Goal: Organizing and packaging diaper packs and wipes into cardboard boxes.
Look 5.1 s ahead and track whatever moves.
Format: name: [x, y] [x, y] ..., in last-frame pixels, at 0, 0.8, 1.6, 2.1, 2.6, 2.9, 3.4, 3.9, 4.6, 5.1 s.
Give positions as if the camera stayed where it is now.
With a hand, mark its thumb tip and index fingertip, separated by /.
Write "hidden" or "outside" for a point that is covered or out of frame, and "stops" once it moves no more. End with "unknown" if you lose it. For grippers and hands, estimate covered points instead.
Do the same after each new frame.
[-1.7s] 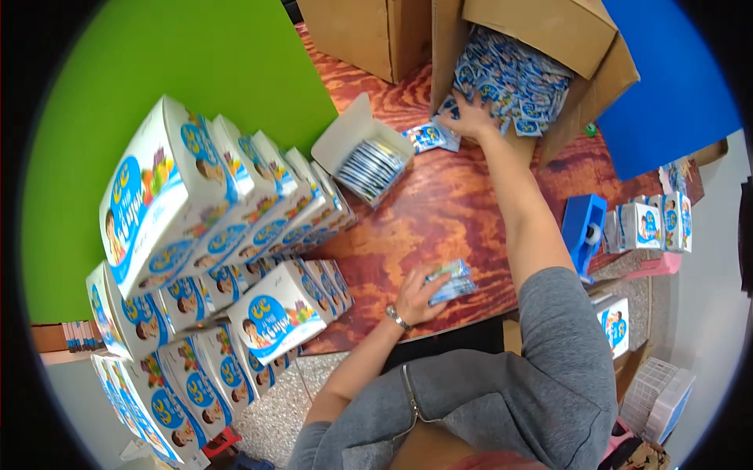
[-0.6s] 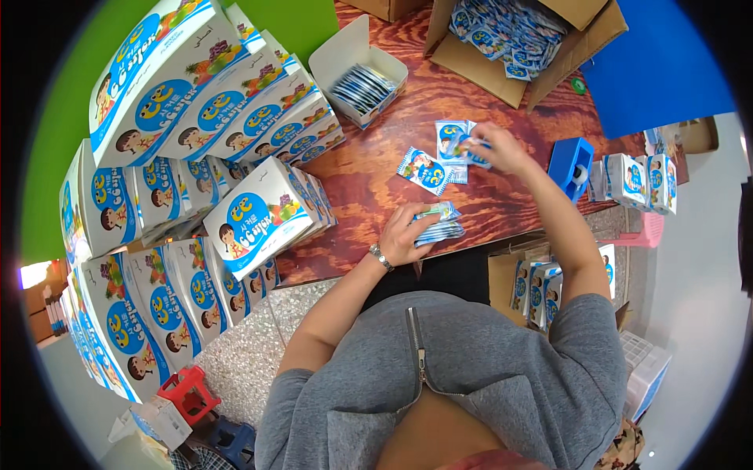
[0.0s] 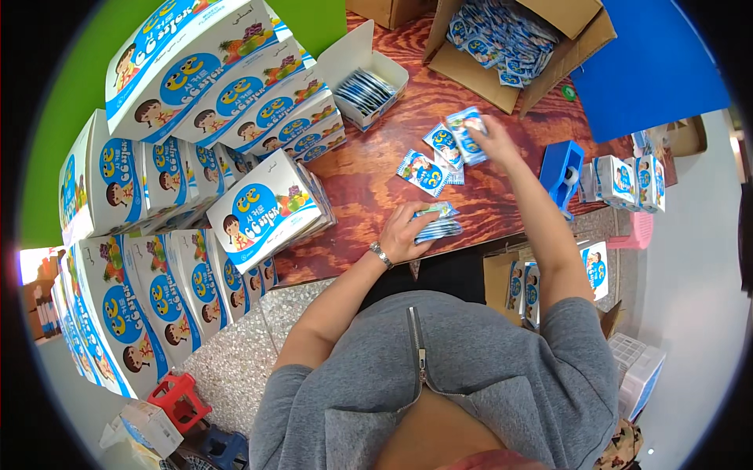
white and blue printed display box: [366, 85] [366, 85] [366, 85] [366, 85] [366, 85] [365, 81] [415, 143] stops
stack of blue sachets: [437, 222] [436, 223] [432, 216] [430, 214] [416, 208] [445, 186] [421, 133] [405, 139] [412, 132] [414, 135]
handful of blue sachets: [453, 147] [422, 172] [422, 198] [428, 204] hidden hidden hidden hidden hidden hidden
left hand: [431, 237]/[439, 213] [428, 238]/[437, 214] [432, 236]/[439, 211] [432, 233]/[408, 181] [403, 143]/[395, 112] [384, 121]/[383, 121] [433, 191]/[434, 183] [418, 188]/[416, 174] [453, 172]/[443, 127] [452, 164]/[433, 125]
right hand: [468, 133]/[473, 120] [419, 181]/[425, 153] [424, 199]/[409, 159] [429, 216]/[419, 187] [433, 228]/[413, 188] [442, 210]/[451, 157] [423, 156]/[434, 106] [408, 167]/[411, 122] [432, 155]/[423, 131] [439, 144]/[433, 124]

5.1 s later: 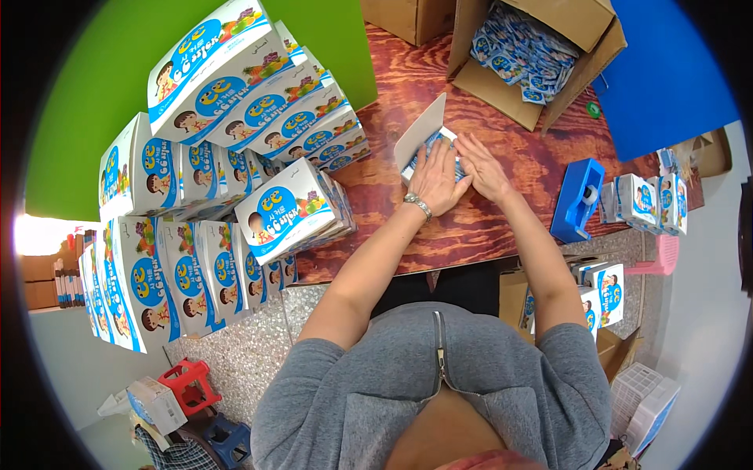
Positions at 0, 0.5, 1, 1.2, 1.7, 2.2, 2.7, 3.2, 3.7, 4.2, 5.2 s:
white and blue printed display box: [433, 157] [448, 207] [445, 215] [446, 218] [442, 218] [443, 210] stops
stack of blue sachets: [435, 150] [456, 206] [458, 229] hidden hidden hidden hidden hidden hidden hidden hidden
left hand: [472, 180]/[455, 142] [453, 253]/[477, 212] [447, 249]/[471, 218] [450, 245]/[465, 228] [437, 231]/[402, 191] [425, 246]/[433, 197] [422, 237]/[425, 198] [424, 241]/[434, 206] [426, 246]/[431, 203] [426, 244]/[430, 209] [431, 236]/[440, 226]
right hand: [460, 160]/[456, 140] [494, 210]/[483, 209] [427, 188]/[407, 189] [435, 210]/[413, 204] [438, 226]/[415, 203] [435, 242]/[418, 212] [458, 236]/[436, 221] [459, 241]/[437, 223] [458, 248]/[433, 221] [455, 241]/[435, 223] [590, 220]/[586, 223]

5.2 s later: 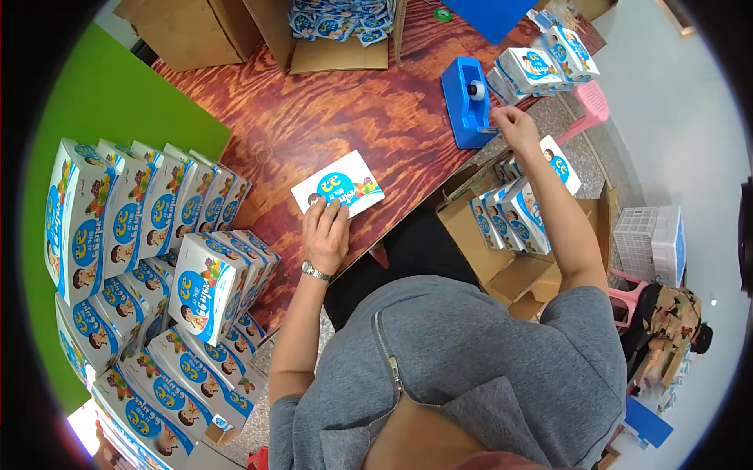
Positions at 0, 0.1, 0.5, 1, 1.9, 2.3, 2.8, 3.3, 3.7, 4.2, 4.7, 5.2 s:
white and blue printed display box: [338, 189] [338, 189] [337, 188] [334, 189] [331, 188] [333, 186] [452, 42] [485, 42] [479, 44] stops
white and blue printed display box: hidden hidden hidden hidden hidden hidden outside outside outside outside [285, 132] [266, 134]
left hand: [346, 219]/[346, 206] [345, 220]/[345, 207] [346, 218]/[347, 205] [352, 213]/[349, 201] [353, 214]/[347, 204] [347, 220]/[345, 206] [348, 224]/[338, 206] [349, 221]/[344, 207] [353, 225]/[347, 212] [353, 216]/[347, 204] [355, 215]/[344, 200] [361, 198]/[354, 182]
right hand: [493, 113]/[492, 117] [496, 116]/[494, 122] [468, 152]/[466, 161] [363, 200]/[356, 191] [376, 209]/[350, 184] [363, 210]/[305, 192] [471, 76]/[417, 39] [496, 56]/[462, 28] unknown

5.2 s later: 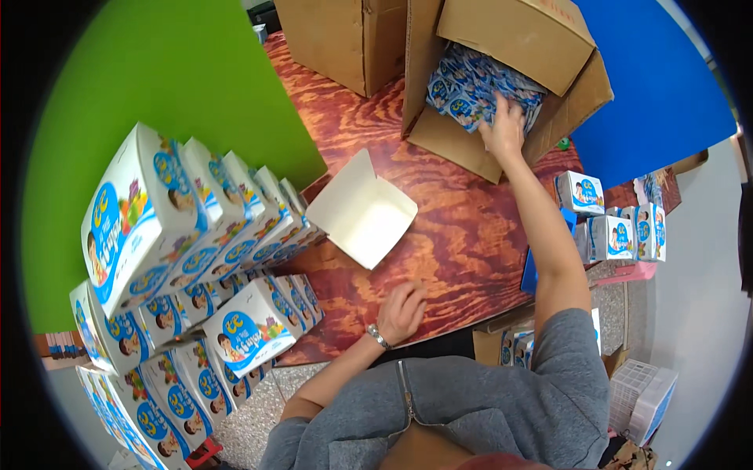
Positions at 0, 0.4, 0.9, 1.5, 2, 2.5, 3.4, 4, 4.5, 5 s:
white and blue printed display box: [367, 215] [367, 215] [367, 215] [367, 215] [357, 220] [358, 236] [344, 282] [360, 317] [366, 326] [370, 305]
pile of loose blue sachets: [488, 100] [486, 106] [488, 109] [450, 169] [437, 209] [442, 240] [434, 251] [439, 284] stops
stack of blue sachets: hidden hidden hidden hidden hidden hidden [432, 234] [426, 214] [399, 195] [437, 197]
left hand: [420, 302]/[421, 287] [414, 296]/[416, 284] [415, 287]/[417, 276] [415, 293]/[413, 275] [411, 276]/[415, 263] [375, 280]/[395, 262] [372, 325]/[392, 301] [383, 356]/[400, 338] [387, 363]/[403, 348] [391, 348]/[408, 331]
right hand: [483, 121]/[494, 92] [510, 75]/[513, 65] [480, 126]/[473, 120] [463, 125]/[476, 101] [437, 188]/[443, 160] [479, 222]/[460, 213] [422, 236]/[439, 226] [416, 225]/[432, 193] [392, 213]/[401, 183] [432, 233]/[430, 202]

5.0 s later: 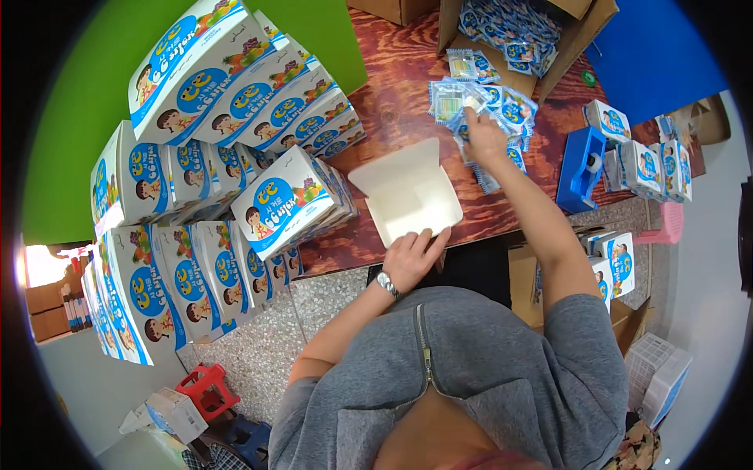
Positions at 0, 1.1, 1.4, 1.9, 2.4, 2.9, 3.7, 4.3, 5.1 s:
white and blue printed display box: [408, 197] [385, 137] stops
stack of blue sachets: [473, 108] [457, 211] [467, 213] [469, 212] [466, 215] [465, 216] [464, 218] [465, 220] [460, 225]
handful of blue sachets: hidden [476, 138] [469, 130] [503, 152] [510, 163] [506, 157] [501, 130] [498, 172] [496, 166]
left hand: [427, 249]/[446, 227] [453, 220]/[437, 177] [456, 220]/[456, 192] [460, 220]/[458, 191] [453, 224]/[452, 212] [451, 224]/[453, 212] [449, 226]/[453, 214] [449, 227]/[453, 215] [443, 230]/[447, 219]
right hand: [468, 143]/[465, 112] [462, 220]/[450, 193] [476, 142]/[481, 119] [502, 163]/[509, 135] [507, 161]/[519, 157] [501, 174]/[515, 152] [500, 152]/[505, 135] [514, 184]/[489, 154] [508, 184]/[500, 157]

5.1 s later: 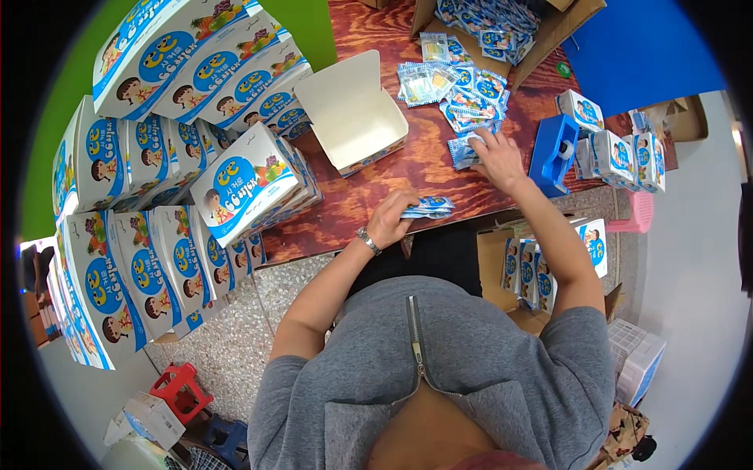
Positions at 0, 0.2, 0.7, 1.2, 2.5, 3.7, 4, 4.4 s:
stack of blue sachets: [428, 208] [427, 209] [428, 201] [431, 197] [436, 206] [440, 197] [430, 202] [430, 203]
handful of blue sachets: [467, 149] [465, 147] [421, 179] [432, 184] hidden hidden hidden hidden
handful of blue sachets: hidden hidden [467, 146] [459, 152] [413, 79] [438, 130] [436, 139] [433, 154]
left hand: [411, 214]/[415, 202] [409, 214]/[414, 202] [414, 211]/[419, 193] [417, 212]/[427, 187] [426, 223]/[429, 197] [434, 212]/[433, 191] [431, 215]/[429, 194] [421, 221]/[427, 194]
right hand: [478, 168]/[471, 141] [471, 172]/[466, 148] [431, 183]/[427, 167] [463, 158]/[457, 141] [404, 88]/[444, 62] [448, 143]/[438, 114] [430, 166]/[424, 125] [437, 170]/[439, 143]

